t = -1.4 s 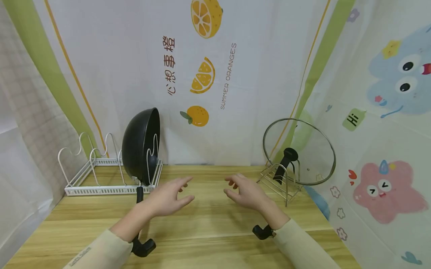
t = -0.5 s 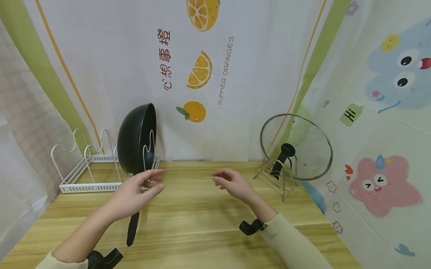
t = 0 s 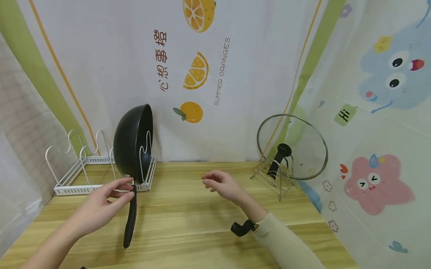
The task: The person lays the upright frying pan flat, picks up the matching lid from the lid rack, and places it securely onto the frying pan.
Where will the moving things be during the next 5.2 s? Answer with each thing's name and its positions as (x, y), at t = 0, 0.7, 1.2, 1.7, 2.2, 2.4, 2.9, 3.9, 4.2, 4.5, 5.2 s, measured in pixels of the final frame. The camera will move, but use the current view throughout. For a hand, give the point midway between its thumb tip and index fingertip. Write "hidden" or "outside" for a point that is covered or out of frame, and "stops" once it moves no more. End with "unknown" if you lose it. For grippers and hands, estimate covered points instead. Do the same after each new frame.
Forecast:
left hand: (131, 187) (126, 208) (134, 215) (139, 217) (141, 216) (142, 217) (141, 218) (139, 219) (139, 218) (137, 219) (136, 220)
right hand: (199, 180) (177, 183) (161, 183) (151, 184) (144, 186) (140, 187) (130, 189) (116, 185) (118, 186) (122, 186) (122, 187)

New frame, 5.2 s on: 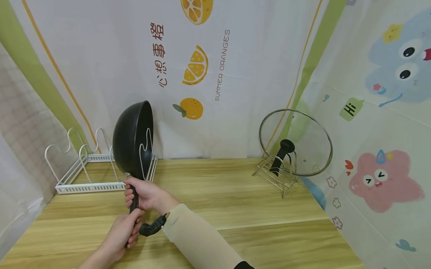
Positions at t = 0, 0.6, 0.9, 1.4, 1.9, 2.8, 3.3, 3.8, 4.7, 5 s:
black frying pan: (133, 144) (133, 144) (134, 144) (134, 144) (133, 143) (134, 139) (133, 136) (131, 133) (130, 128) (129, 127)

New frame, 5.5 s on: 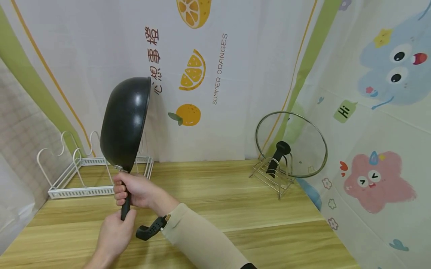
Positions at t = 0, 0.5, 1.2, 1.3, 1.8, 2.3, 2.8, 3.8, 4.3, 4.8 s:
black frying pan: (125, 127) (122, 122) (121, 118) (121, 118) (120, 115) (120, 113) (122, 113) (123, 112) (126, 112) (129, 112)
left hand: (126, 219) (125, 217) (124, 216) (125, 216) (125, 216) (126, 215) (128, 214) (131, 214) (132, 214) (135, 214)

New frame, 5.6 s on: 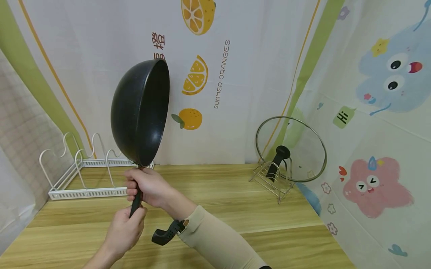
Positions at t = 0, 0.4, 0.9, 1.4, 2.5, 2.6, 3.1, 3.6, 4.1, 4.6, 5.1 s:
black frying pan: (140, 115) (145, 115) (151, 116) (155, 118) (166, 127) (168, 129) (175, 132) (182, 137) (193, 141) (197, 145) (200, 148)
left hand: (138, 218) (139, 218) (139, 218) (141, 218) (144, 218) (145, 218) (146, 217) (147, 214) (150, 215) stops
right hand: (123, 178) (126, 178) (129, 177) (132, 176) (140, 175) (141, 175) (148, 173) (155, 172) (161, 174) (165, 176) (167, 179)

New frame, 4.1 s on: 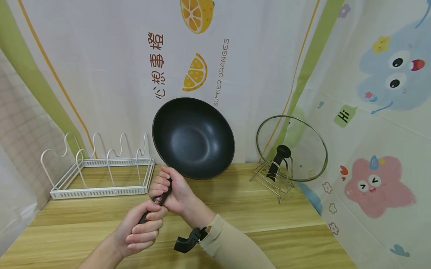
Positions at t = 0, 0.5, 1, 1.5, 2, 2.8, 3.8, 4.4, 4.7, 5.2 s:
black frying pan: (192, 140) (196, 144) (199, 148) (200, 152) (201, 154) (201, 158) (202, 162) (202, 164) stops
left hand: (149, 214) (150, 216) (150, 215) (149, 215) (150, 216) (153, 217) (154, 220) stops
right hand: (161, 173) (164, 176) (166, 179) (167, 180) (168, 181) (170, 184) (171, 188) stops

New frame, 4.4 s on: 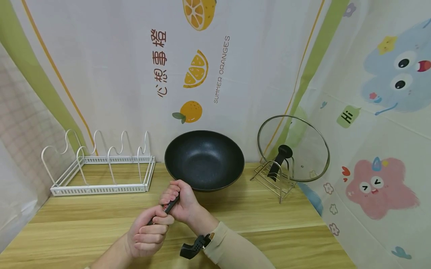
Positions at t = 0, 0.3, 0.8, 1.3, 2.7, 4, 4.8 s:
black frying pan: (203, 163) (203, 164) (203, 165) (203, 166) (202, 170) stops

